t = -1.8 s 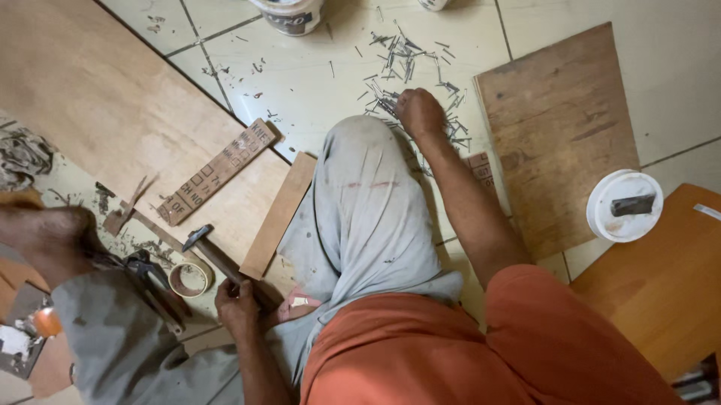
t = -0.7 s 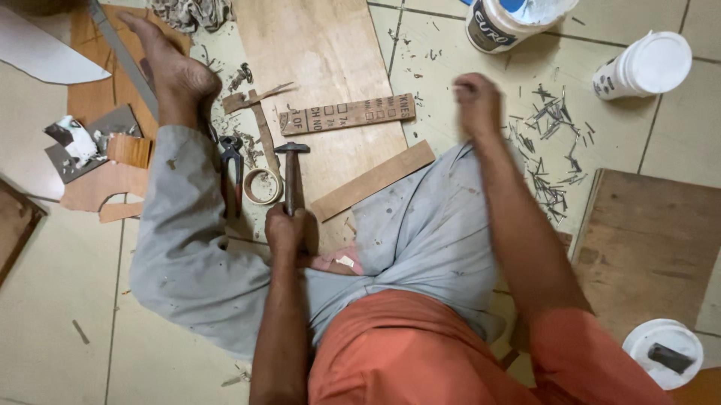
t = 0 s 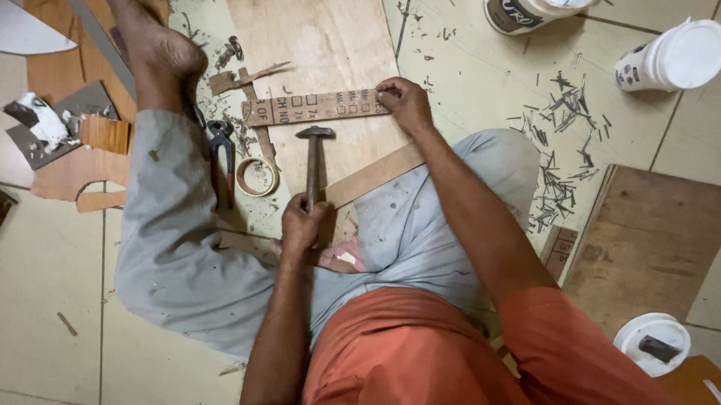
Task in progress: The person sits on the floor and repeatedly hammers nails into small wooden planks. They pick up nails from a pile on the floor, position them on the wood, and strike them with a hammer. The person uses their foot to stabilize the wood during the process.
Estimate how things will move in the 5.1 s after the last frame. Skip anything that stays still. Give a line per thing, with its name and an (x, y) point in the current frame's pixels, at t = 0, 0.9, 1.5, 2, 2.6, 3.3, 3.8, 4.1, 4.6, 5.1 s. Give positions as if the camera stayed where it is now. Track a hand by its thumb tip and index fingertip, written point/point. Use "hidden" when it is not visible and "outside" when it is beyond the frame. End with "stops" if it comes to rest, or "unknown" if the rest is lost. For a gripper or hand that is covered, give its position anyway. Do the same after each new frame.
hammer with wooden handle: (313, 172) (327, 161) (350, 141) (338, 142) (351, 149) (343, 149) (373, 132) (379, 116) (352, 111) (346, 112)
wooden strip with printed back and glossy front: (317, 107) (314, 108) (315, 111) (315, 112) (356, 105) (351, 109) (355, 105) stops
left hand: (323, 204)/(312, 198) (333, 205)/(326, 189) (353, 179)/(340, 165) (342, 179)/(328, 166) (354, 187)/(343, 177) (351, 178)/(343, 177) (376, 177)/(365, 169) (380, 170)/(368, 157) (363, 170)/(354, 171) (365, 175)/(358, 171)
right hand: (378, 96)/(379, 90) (374, 104)/(375, 95) (374, 109)/(375, 87) (375, 107)/(375, 83) (415, 108)/(411, 74) (399, 110)/(395, 71) (398, 110)/(391, 85) (399, 110)/(395, 91) stops

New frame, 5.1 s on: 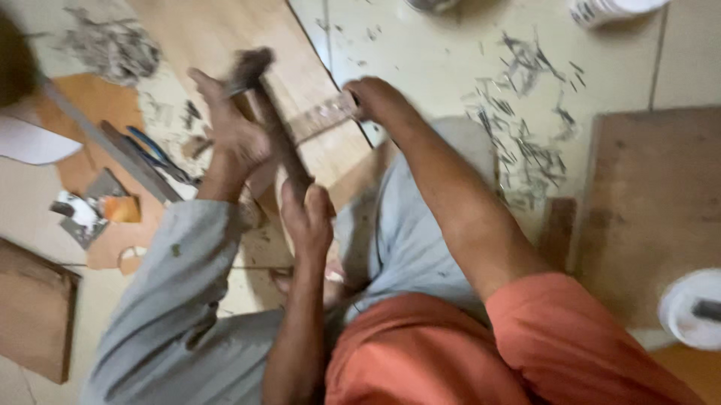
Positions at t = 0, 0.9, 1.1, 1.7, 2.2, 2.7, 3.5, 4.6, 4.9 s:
hammer with wooden handle: (281, 141) (301, 154) (300, 149) (323, 139) (298, 136) (283, 145) (336, 148) (326, 211) (327, 212)
wooden strip with printed back and glossy front: (306, 124) (310, 121) (311, 118) (312, 120) (316, 119) (313, 120) (315, 119) (304, 131) (289, 155)
left hand: (312, 194)/(311, 190) (322, 193)/(325, 197) (320, 189)/(324, 194) (334, 178)/(331, 183) (320, 182)/(315, 176) (309, 191)/(311, 197) (337, 182)/(327, 180) (334, 238)/(340, 244) (335, 237)/(338, 246)
right hand: (353, 116)/(348, 100) (356, 112)/(348, 93) (358, 111)/(345, 84) (362, 106)/(349, 90) (356, 112)/(355, 101) (354, 108)/(347, 86) (355, 111)/(346, 83) (349, 113)/(347, 90) (347, 112)/(335, 110)

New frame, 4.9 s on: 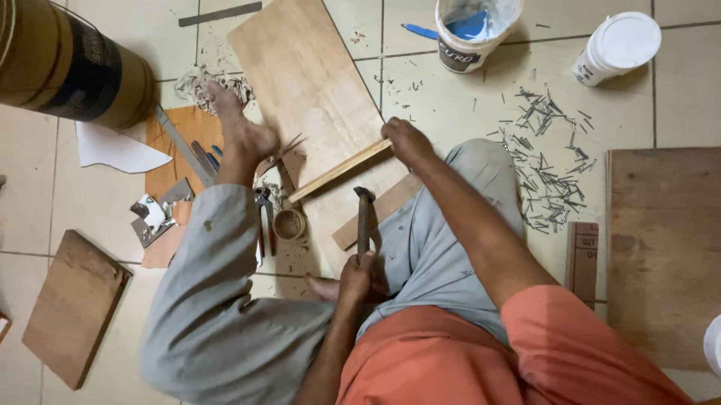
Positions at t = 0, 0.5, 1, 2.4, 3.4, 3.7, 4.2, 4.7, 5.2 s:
hammer with wooden handle: (364, 228) (365, 231) (359, 224) (349, 190) (327, 221) (306, 177) (325, 173) (345, 185) (334, 186)
wooden strip with printed back and glossy front: (340, 170) (345, 178) (354, 167) stops
left hand: (369, 252)/(370, 263) (374, 255)/(375, 266) (366, 250)/(360, 252) (350, 207)/(344, 219) (355, 215)/(350, 215) (331, 214)/(336, 218) (341, 204)/(341, 209) (356, 215)/(358, 227) (358, 200)/(353, 202)
right hand: (392, 138)/(382, 136) (387, 162)/(381, 145) (382, 143)/(379, 124) (393, 141)/(386, 135) (394, 140)/(387, 136) (391, 135)/(385, 132) (385, 137)/(384, 134) (376, 151)/(385, 133) (393, 134)/(388, 128)

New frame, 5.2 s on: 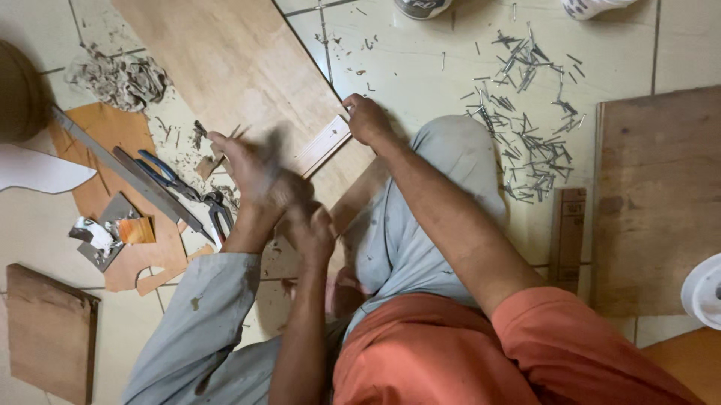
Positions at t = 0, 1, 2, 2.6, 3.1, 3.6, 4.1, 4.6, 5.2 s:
hammer with wooden handle: (288, 191) (313, 174) (282, 184) (345, 238) (342, 238) (293, 235) (294, 232) stops
wooden strip with printed back and glossy front: (313, 153) (317, 150) (307, 152) (295, 144) (308, 137) (311, 142) (313, 142) (303, 143) (300, 149)
left hand: (320, 203)/(315, 203) (326, 203)/(323, 204) (300, 216)/(304, 222) (352, 269)/(345, 268) (347, 266)/(344, 265) (306, 247)/(316, 251) (314, 245)/(319, 246) (319, 243)/(322, 244) (320, 242)/(324, 242)
right hand: (348, 107)/(342, 99) (351, 109)/(345, 100) (343, 126)/(330, 105) (343, 146)/(327, 120) (341, 137)/(353, 149) (348, 161)/(347, 162) (346, 163)/(347, 163) (341, 174)/(342, 154) (345, 175)/(338, 154)

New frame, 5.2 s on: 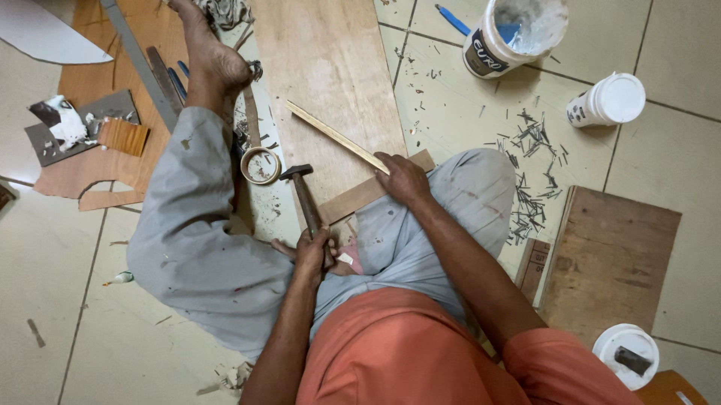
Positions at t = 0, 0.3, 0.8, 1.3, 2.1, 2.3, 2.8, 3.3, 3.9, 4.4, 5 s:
small steel nail: hidden hidden hidden hidden (520, 188) (519, 183) (518, 168) (516, 151) (421, 131) (388, 138) (349, 146)
left hand: (327, 226)/(326, 229) (327, 228)/(326, 234) (317, 235)/(316, 239) (317, 236)/(314, 240) (315, 236)/(313, 241) (316, 235)/(314, 239) (323, 233)/(320, 238) (331, 231)/(327, 233) (336, 230)/(333, 231) (335, 228)/(333, 229) (327, 232)/(327, 236)
right hand: (376, 173)/(377, 153) (376, 174)/(372, 152) (385, 156)/(388, 127) (513, 194)/(520, 188) (521, 197)/(526, 194) (516, 188)/(518, 187) (514, 186)/(516, 189) (518, 153)/(515, 147) (420, 134)/(419, 131) (410, 145)/(409, 141) (350, 150)/(351, 145)

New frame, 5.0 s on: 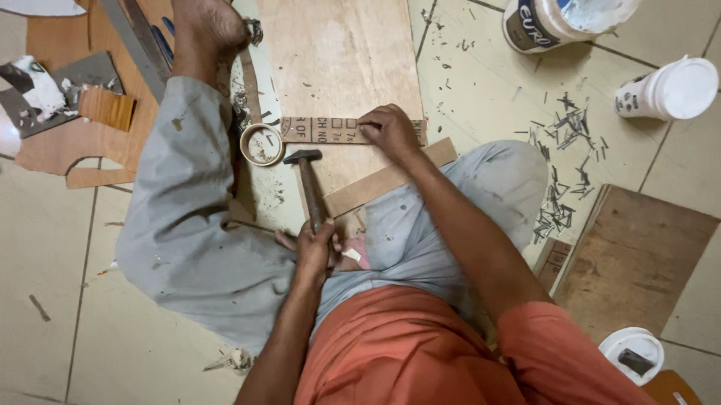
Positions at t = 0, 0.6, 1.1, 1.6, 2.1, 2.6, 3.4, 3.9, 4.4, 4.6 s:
hammer with wooden handle: (312, 197) (329, 178) (338, 168) (328, 165) (328, 168) (375, 145) (380, 137) (363, 131) (374, 133) (369, 156)
wooden strip with printed back and glossy front: (353, 130) (352, 132) (352, 132) (352, 132) (389, 116) (376, 115) stops
left hand: (332, 221)/(331, 224) (342, 217)/(327, 206) (341, 202)/(331, 193) (334, 204)/(321, 192) (335, 204)/(326, 194) (371, 185)/(361, 173) (376, 176)/(362, 160) (365, 176)/(351, 159) (366, 181)/(355, 163) (371, 183)/(360, 167)
right hand: (361, 128)/(362, 123) (354, 133)/(351, 103) (354, 136)/(352, 102) (352, 143)/(353, 102) (426, 118)/(419, 101) (428, 128)/(418, 108) (424, 131)/(413, 106) (426, 127)/(416, 108) stops

